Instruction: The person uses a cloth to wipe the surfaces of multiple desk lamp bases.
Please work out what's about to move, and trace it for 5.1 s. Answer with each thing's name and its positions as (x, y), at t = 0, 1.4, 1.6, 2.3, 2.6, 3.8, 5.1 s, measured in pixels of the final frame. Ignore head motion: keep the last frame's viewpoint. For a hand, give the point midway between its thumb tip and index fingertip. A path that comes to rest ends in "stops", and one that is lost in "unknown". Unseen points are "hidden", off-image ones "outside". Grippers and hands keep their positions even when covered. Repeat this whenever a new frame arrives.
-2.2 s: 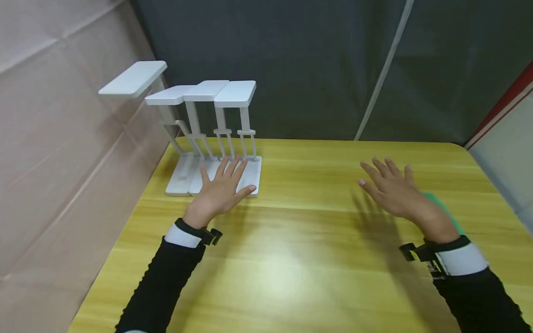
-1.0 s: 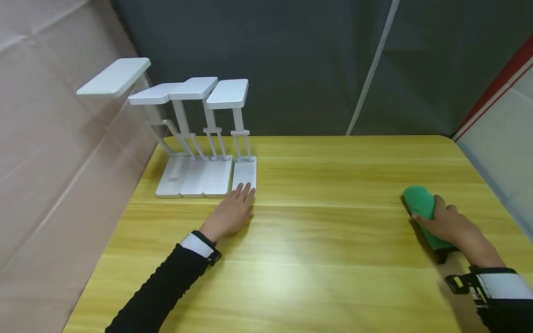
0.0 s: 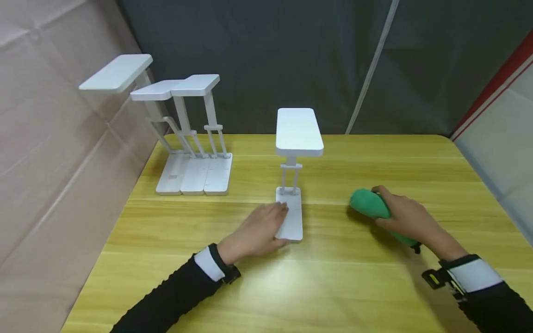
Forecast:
rolled green cloth: (380, 213) (303, 213) (298, 205) (310, 233) (296, 201) (318, 192) (318, 197)
left hand: (292, 228) (282, 213) (282, 214) unknown
right hand: (376, 206) (296, 213) (293, 205) (300, 231) (295, 204) (322, 192) (322, 198)

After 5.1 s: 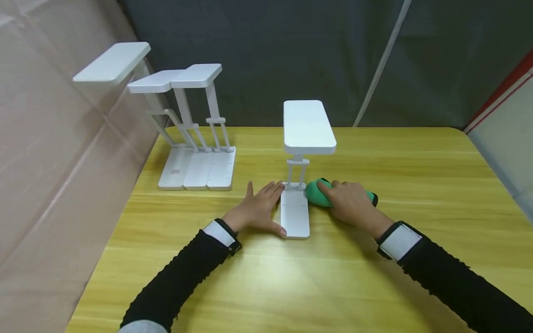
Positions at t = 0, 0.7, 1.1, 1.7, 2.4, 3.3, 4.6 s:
rolled green cloth: (325, 194) (318, 265) (304, 253) (327, 255) (314, 248) (303, 207) (307, 236)
right hand: (329, 195) (316, 262) (303, 251) (323, 254) (311, 250) (300, 212) (305, 237)

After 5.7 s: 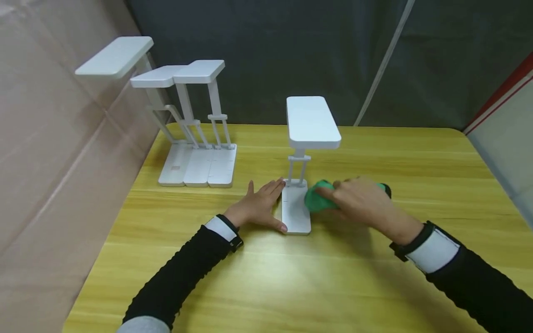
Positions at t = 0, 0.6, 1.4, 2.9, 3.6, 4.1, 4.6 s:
white folding desk lamp: (300, 157) (300, 157) (300, 157) (300, 157) (300, 157) (300, 157) (331, 146)
rolled green cloth: (325, 198) (323, 189) (330, 176) (313, 245) (291, 247) (329, 243) (361, 265)
right hand: (327, 206) (324, 197) (329, 184) (308, 245) (286, 249) (328, 244) (353, 262)

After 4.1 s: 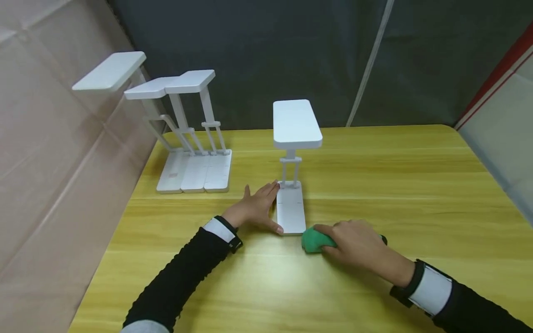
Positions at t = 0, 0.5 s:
white folding desk lamp: (291, 159) (320, 146)
rolled green cloth: (322, 240) (353, 259)
right hand: (322, 241) (345, 257)

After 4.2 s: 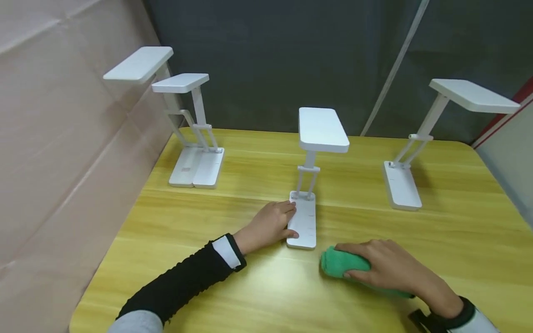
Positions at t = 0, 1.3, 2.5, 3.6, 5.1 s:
rolled green cloth: (350, 265) (327, 255) (316, 242) (334, 245) (336, 196)
right hand: (342, 262) (326, 254) (315, 249) (327, 237) (339, 199)

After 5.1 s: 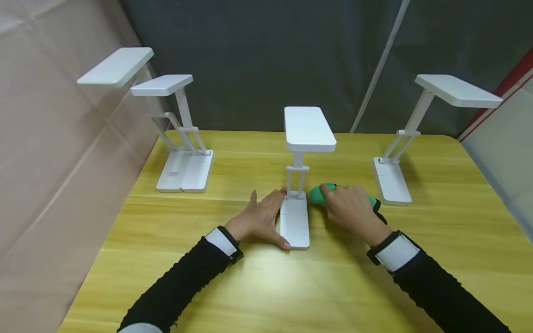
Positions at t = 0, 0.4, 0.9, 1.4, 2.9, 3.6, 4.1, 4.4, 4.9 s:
rolled green cloth: (326, 195) (323, 203) (329, 245) (322, 193) (306, 260) (287, 258) (321, 260) (311, 215) (298, 219)
right hand: (330, 198) (325, 207) (329, 245) (324, 196) (302, 259) (284, 262) (318, 259) (309, 217) (294, 226)

